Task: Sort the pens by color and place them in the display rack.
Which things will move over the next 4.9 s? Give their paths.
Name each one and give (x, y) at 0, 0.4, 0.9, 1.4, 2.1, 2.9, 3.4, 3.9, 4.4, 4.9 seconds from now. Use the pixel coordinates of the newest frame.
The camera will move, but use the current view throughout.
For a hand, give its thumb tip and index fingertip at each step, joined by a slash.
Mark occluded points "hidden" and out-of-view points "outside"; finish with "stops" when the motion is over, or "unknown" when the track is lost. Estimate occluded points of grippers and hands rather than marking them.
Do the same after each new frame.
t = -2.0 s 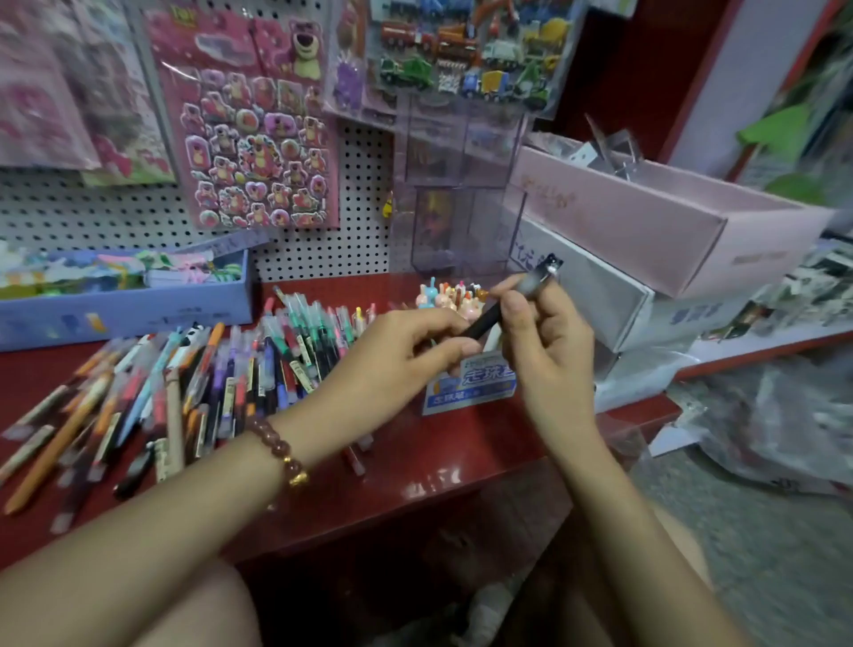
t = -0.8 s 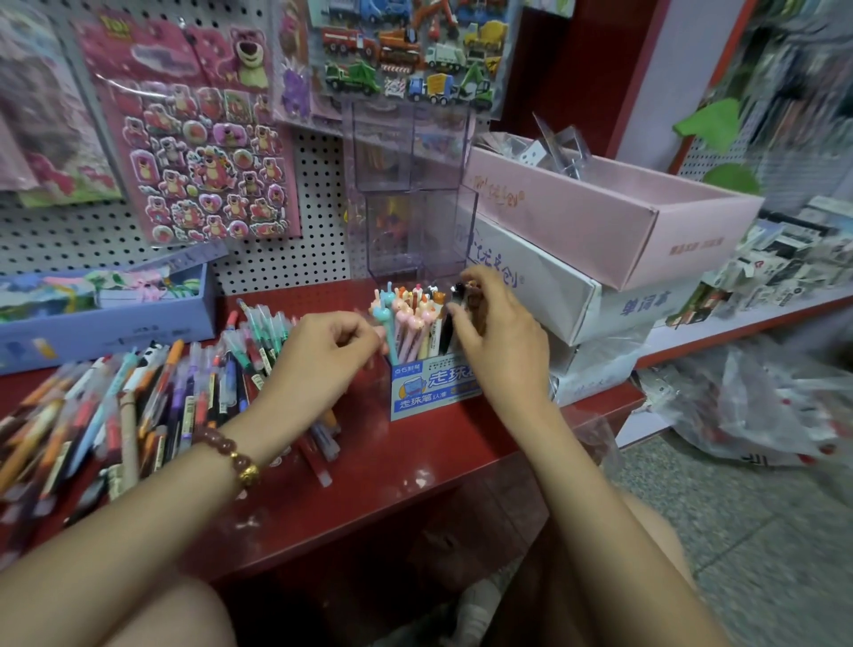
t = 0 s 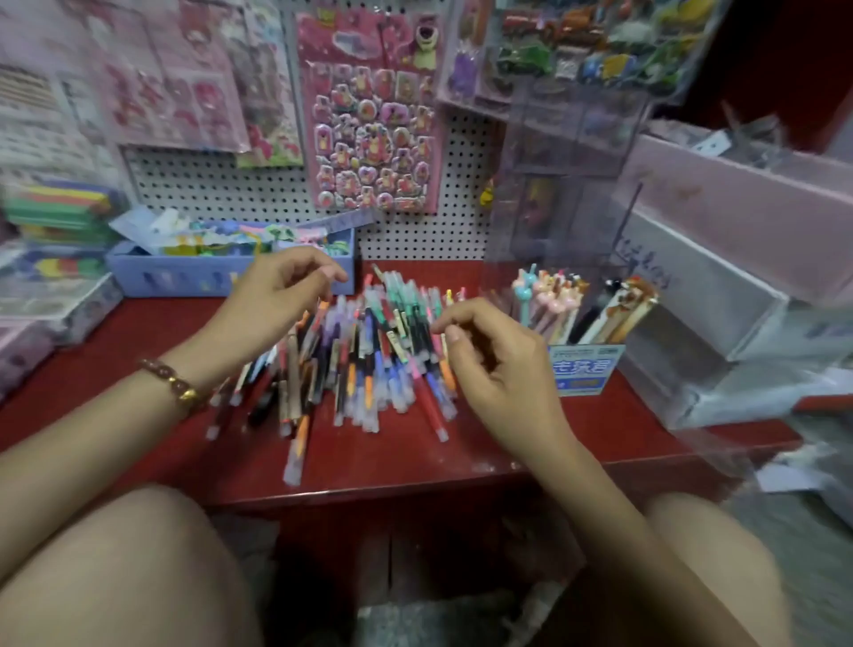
beige pen with animal top: (293, 374) (293, 374) (290, 385) (288, 368) (326, 332) (326, 332) (347, 322) (361, 313) (501, 279) (703, 286)
white cow-print pen: (289, 319) (289, 319) (289, 319) (289, 319) (289, 319) (285, 326) (281, 320) (303, 269) (489, 266) (697, 271)
left hand: (333, 266)/(345, 280) (210, 364)/(220, 359) (276, 368)/(310, 361) (274, 356)/(284, 348) (276, 368)/(292, 338) (286, 352)/(270, 343) (268, 339)/(253, 339) (264, 296)/(261, 300) (432, 304)/(425, 306) (527, 337)/(504, 315)
right hand: (452, 327)/(436, 331) (346, 361)/(327, 369) (301, 376)/(289, 379) (278, 373)/(288, 368) (321, 354)/(321, 378) (309, 356)/(309, 373) (329, 343)/(326, 360) (328, 336)/(330, 327) (465, 276)/(463, 288) (706, 257)/(682, 288)

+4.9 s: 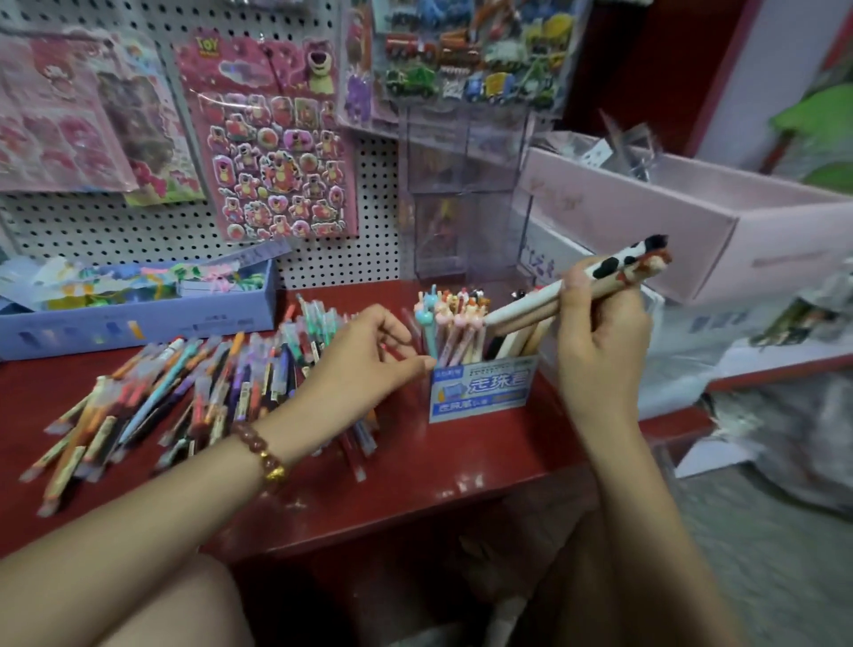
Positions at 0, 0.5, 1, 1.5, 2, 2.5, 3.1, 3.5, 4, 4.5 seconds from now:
beige pen with animal top: (584, 295) (526, 313) (513, 324) (505, 336) hidden hidden hidden hidden hidden hidden
white cow-print pen: (576, 282) (513, 308) (501, 308) (494, 329) (494, 328) (494, 328) (494, 328) (494, 328) (494, 328) hidden
clear tiered pen display rack: (469, 260) (469, 260) (469, 260) (469, 260) (469, 260) (460, 258) (444, 266) (445, 264) (451, 268) (451, 268)
left hand: (435, 360)/(407, 341) (449, 361)/(418, 338) (454, 358)/(421, 337) (454, 360)/(423, 337) (462, 373)/(419, 321) (463, 388)/(422, 317) (447, 397)/(435, 345) (437, 399)/(415, 345) (234, 357)/(233, 346) (105, 459)/(87, 416)
right hand: (581, 267)/(568, 298) (508, 295)/(529, 312) (504, 285)/(530, 234) (501, 282)/(500, 255) (498, 330)/(508, 261) (487, 349)/(510, 331) (469, 334)/(520, 326) (480, 341)/(515, 335) (335, 380)/(328, 392) (130, 451)/(135, 456)

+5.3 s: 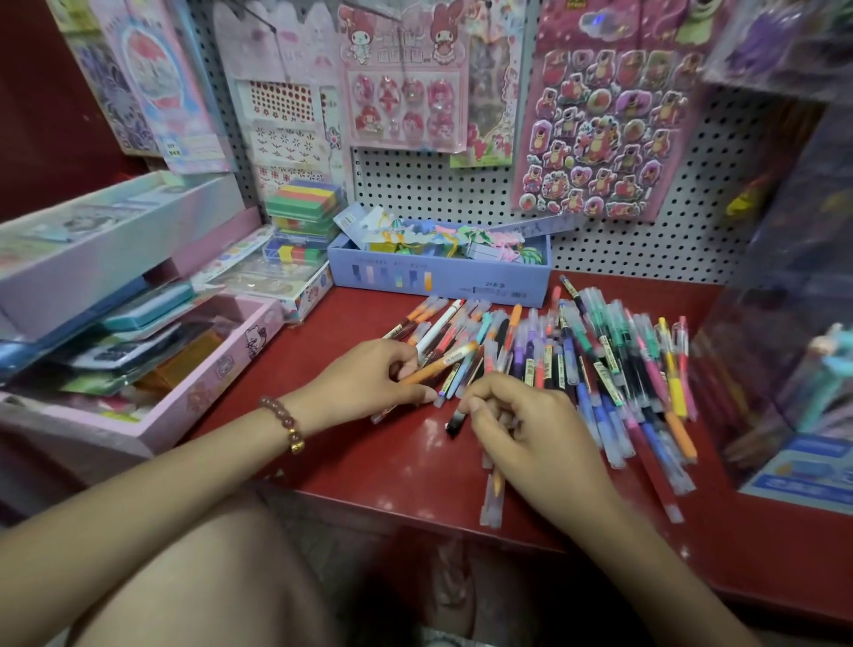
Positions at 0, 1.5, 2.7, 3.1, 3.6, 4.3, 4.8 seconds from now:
orange pen with cream animal top: (426, 372) (543, 380) outside outside outside outside outside
white pen with red top: (437, 328) (431, 328) outside outside outside outside outside
left hand: (439, 394)/(393, 381) (415, 360)/(406, 349) outside outside outside (843, 366)/outside outside
right hand: (469, 400)/(462, 416) (555, 341)/(537, 376) outside outside outside outside outside

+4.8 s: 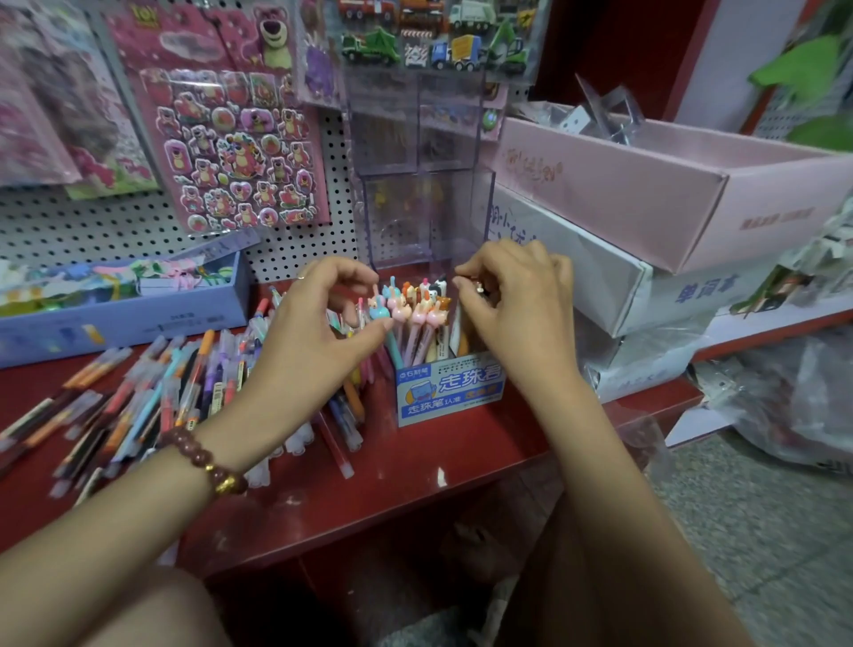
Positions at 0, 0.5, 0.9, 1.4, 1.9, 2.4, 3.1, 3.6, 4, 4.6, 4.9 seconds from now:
light blue pen with bunny top: (149, 403) (149, 403) (149, 403) (149, 403) (149, 403) (142, 384) (126, 381) (101, 319) (296, 296) (420, 288) (418, 316)
left hand: (389, 316)/(376, 281) (409, 324)/(377, 322) (398, 347)/(387, 335) (124, 348)/(147, 348) (114, 463)/(140, 420) (112, 443)/(114, 414) (101, 421)/(95, 414) (52, 368)/(48, 355) (229, 351)/(227, 329) (329, 372)/(375, 336) (372, 374)/(397, 334)
right hand: (458, 275)/(463, 273) (466, 292)/(471, 282) (462, 290)/(444, 274) (210, 421)/(195, 430) (126, 489)/(145, 462) (143, 464)/(166, 439) (141, 464)/(162, 441) (111, 438)/(124, 385) (289, 281)/(267, 290) (412, 276)/(436, 219) (415, 277)/(428, 269)

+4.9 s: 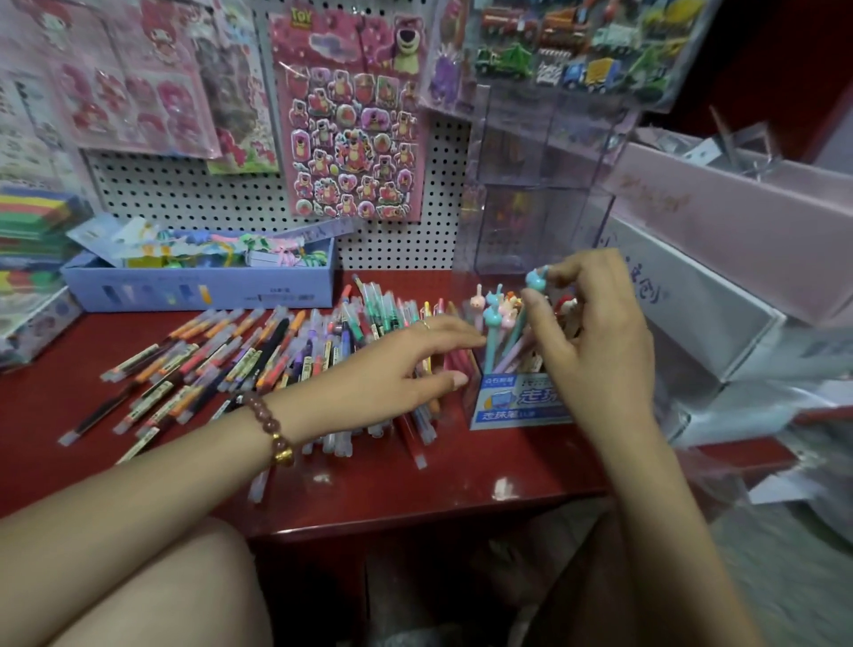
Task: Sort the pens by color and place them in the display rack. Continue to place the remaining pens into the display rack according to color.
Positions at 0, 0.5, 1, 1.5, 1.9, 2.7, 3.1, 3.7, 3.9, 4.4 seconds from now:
light blue pen with bunny top: (522, 327) (499, 336) (492, 331) stops
left hand: (466, 375)/(492, 341) (502, 335)/(479, 327) (508, 342)/(480, 298) (504, 343)/(480, 299) (508, 352)/(479, 306) (535, 341)/(467, 356) (515, 354)/(467, 323) (480, 313)/(491, 296) (477, 318)/(507, 269) (451, 301)/(467, 249)
right hand: (530, 290)/(545, 283) (513, 298)/(539, 316) (517, 306)/(535, 315) (513, 312)/(531, 306) (513, 313)/(527, 305) (557, 363)/(587, 338) (580, 352)/(628, 290) (587, 357)/(601, 318) (575, 356)/(610, 309) (562, 318)/(592, 257)

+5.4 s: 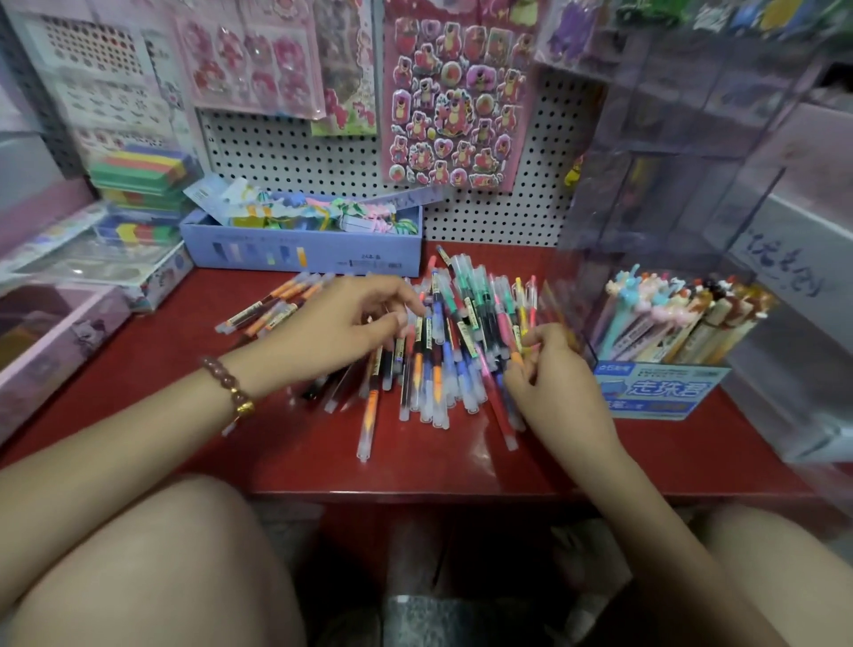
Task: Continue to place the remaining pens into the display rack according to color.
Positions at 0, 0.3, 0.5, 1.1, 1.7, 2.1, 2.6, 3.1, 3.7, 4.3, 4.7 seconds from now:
orange gel pen with clear cap: (532, 327) (536, 317) (559, 307) (617, 309) (612, 300) (666, 287) (681, 261) (729, 240) (668, 218) (625, 232) (628, 233)
pink gel pen with clear cap: (505, 327) (505, 327) (505, 327) (511, 325) (490, 276) (540, 202) (666, 241) (713, 224) (658, 208) (611, 223) (619, 221)
left hand: (406, 311)/(424, 314) (450, 311)/(469, 316) (493, 332)/(509, 320) (513, 358)/(523, 331) (493, 277)/(491, 273) (484, 224)/(457, 220) (586, 300)/(574, 264) (619, 263)/(652, 267) (592, 257)/(622, 220) (600, 261)/(620, 205) (607, 270)/(639, 197)
right hand: (511, 360)/(517, 345) (556, 359)/(534, 372) (568, 333)/(557, 349) (634, 349)/(624, 351) (617, 344)/(624, 313) (609, 298)/(601, 305) (626, 252)/(597, 249) (715, 208)/(692, 214) (637, 201)/(666, 234) (616, 229)/(636, 220) (629, 222)/(647, 201)

